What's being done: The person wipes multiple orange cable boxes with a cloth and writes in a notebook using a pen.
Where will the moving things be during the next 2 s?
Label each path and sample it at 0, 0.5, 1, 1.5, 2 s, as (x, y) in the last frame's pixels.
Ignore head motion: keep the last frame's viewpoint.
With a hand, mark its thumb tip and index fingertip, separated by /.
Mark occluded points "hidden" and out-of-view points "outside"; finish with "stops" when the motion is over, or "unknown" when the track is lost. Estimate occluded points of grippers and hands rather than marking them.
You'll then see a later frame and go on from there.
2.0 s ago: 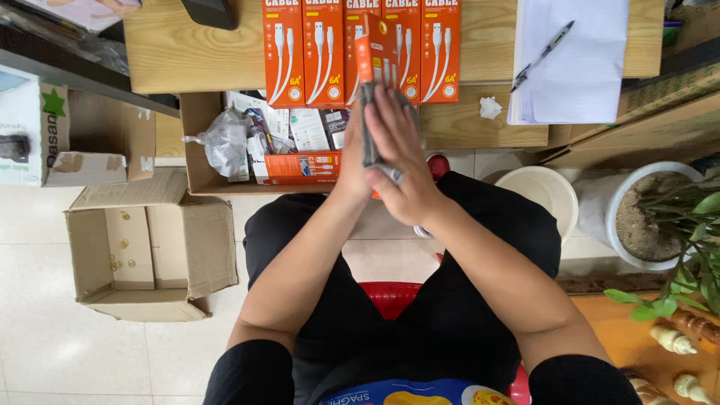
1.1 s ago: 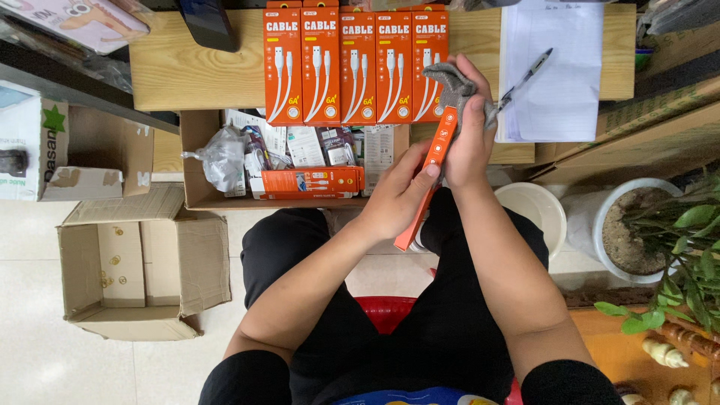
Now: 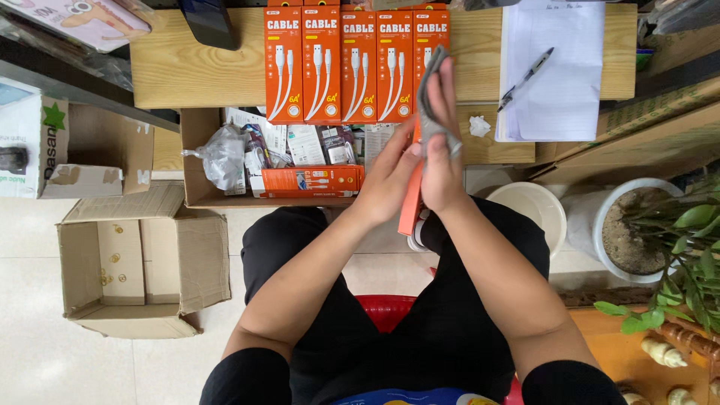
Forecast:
grey cloth: (433, 101) (461, 104) (465, 100) (464, 106) (441, 139)
orange cable box: (413, 174) (413, 140) (362, 66) (357, 66) (358, 70)
left hand: (420, 150)/(424, 118) (417, 142)/(405, 105) (388, 62)/(351, 55) (380, 66)/(346, 47) (337, 80)/(284, 49)
right hand: (440, 142)/(432, 85) (512, 88)/(463, 70) (524, 90)/(482, 67) (530, 86)/(493, 76) (466, 93)/(459, 103)

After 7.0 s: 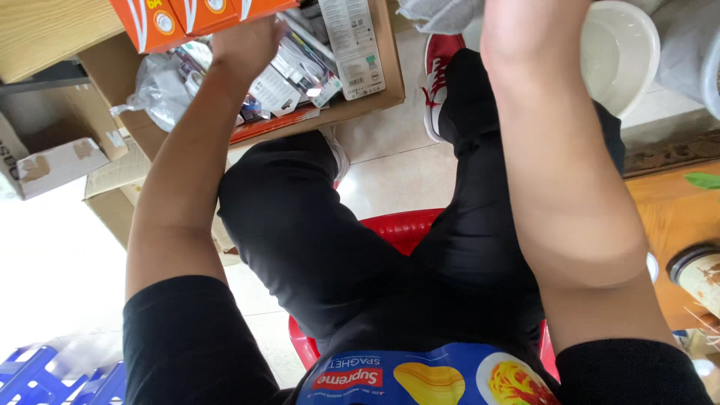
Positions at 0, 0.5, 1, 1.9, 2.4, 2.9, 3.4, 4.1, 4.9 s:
grey cloth: hidden hidden outside (317, 70) outside outside outside outside outside
left hand: (264, 39)/(273, 14) (271, 95)/(274, 54) (192, 126)/(189, 110) (297, 7)/(290, 16) (396, 61)/(391, 48) (408, 82)/(404, 46) (410, 100)/(405, 68) (195, 52)/(159, 66) (213, 20)/(262, 16)

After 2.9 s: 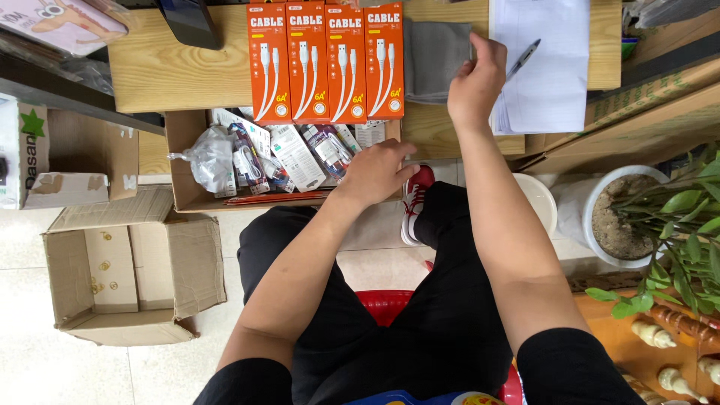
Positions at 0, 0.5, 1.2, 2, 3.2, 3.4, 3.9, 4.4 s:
pair of orange cable boxes: (385, 62) (385, 62) (385, 62) (382, 57) (348, 101) (335, 106) (343, 94) (394, 99)
left hand: (418, 174)/(416, 156) (416, 185)/(413, 168) (297, 126)/(262, 128) (335, 111)/(340, 120) (343, 114)/(348, 114) (342, 113)/(336, 97) (341, 108)/(344, 85) (367, 113)/(357, 106)
right hand: (476, 71)/(473, 37) (418, 87)/(415, 64) (391, 94)/(410, 86) (393, 91)/(401, 88) (382, 136)/(380, 130) (360, 144)/(365, 138) (385, 124)/(379, 121) (403, 111)/(406, 99)

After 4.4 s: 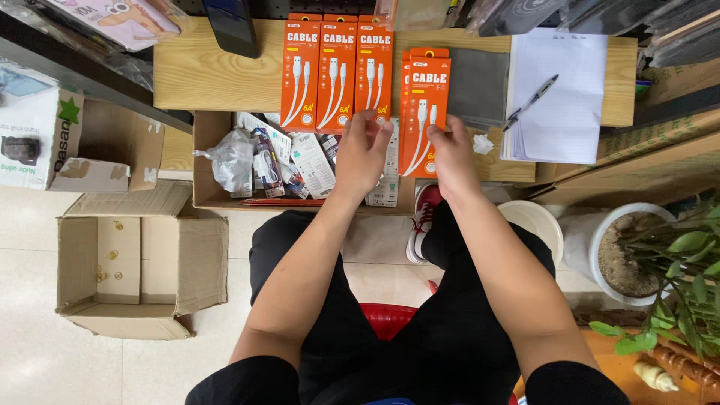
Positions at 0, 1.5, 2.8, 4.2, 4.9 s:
pair of orange cable boxes: (424, 115) (428, 63) stops
white lined notebook: (556, 96) (556, 96) (460, 176) (416, 162) (413, 153)
black and clear pen: (531, 101) (586, 114) (573, 176) (518, 112) (486, 125)
left hand: (390, 128)/(380, 121) (424, 161)/(427, 162) (438, 187)/(419, 148) (387, 155)/(373, 126) (377, 155)/(364, 104)
right hand: (422, 129)/(427, 118) (584, 111)/(579, 110) (519, 181)/(546, 159) (474, 115)/(480, 122) (439, 136)/(461, 147)

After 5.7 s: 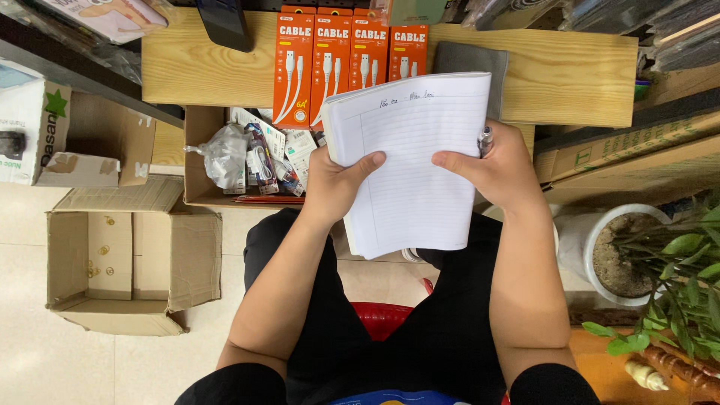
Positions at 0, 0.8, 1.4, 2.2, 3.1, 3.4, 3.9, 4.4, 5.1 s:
white lined notebook: (409, 164) (435, 208) (434, 208) (435, 209) (435, 211) (436, 211) (435, 213) (431, 220) (428, 212)
black and clear pen: (485, 139) (510, 187) (484, 204) (472, 204) (476, 205) (476, 205) (479, 208) (486, 215) (478, 201)
left hand: (392, 157)/(385, 147) (424, 185)/(421, 178) (420, 190)/(419, 186) (413, 192)/(416, 188) (411, 196)/(414, 194) (412, 196)/(415, 193) (414, 195)/(413, 198) (410, 200)/(410, 199) (410, 188)/(406, 197)
right hand: (431, 163)/(456, 157) (457, 163)/(469, 160) (435, 173)/(444, 181) (433, 169)/(437, 180) (435, 169)/(442, 184) (436, 169)/(444, 188) (436, 168)/(448, 192) (437, 175)/(449, 201) (430, 164)/(440, 185)

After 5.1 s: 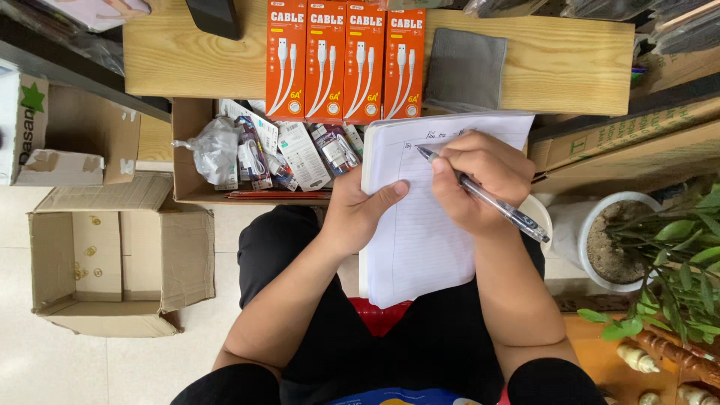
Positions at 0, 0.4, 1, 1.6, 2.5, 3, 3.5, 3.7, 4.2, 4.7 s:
black and clear pen: (484, 194) (482, 187) (481, 189) (501, 187) (495, 183) (489, 183) (492, 184) (489, 184) (492, 189) (496, 185)
right hand: (434, 156)/(444, 177) (435, 148)/(447, 172) (436, 149)/(450, 179) (447, 149)/(462, 176) (449, 146)/(457, 167) (446, 145)/(454, 170) (448, 145)/(458, 171) (447, 144)/(457, 170) (446, 146)/(459, 176) (452, 143)/(466, 173)

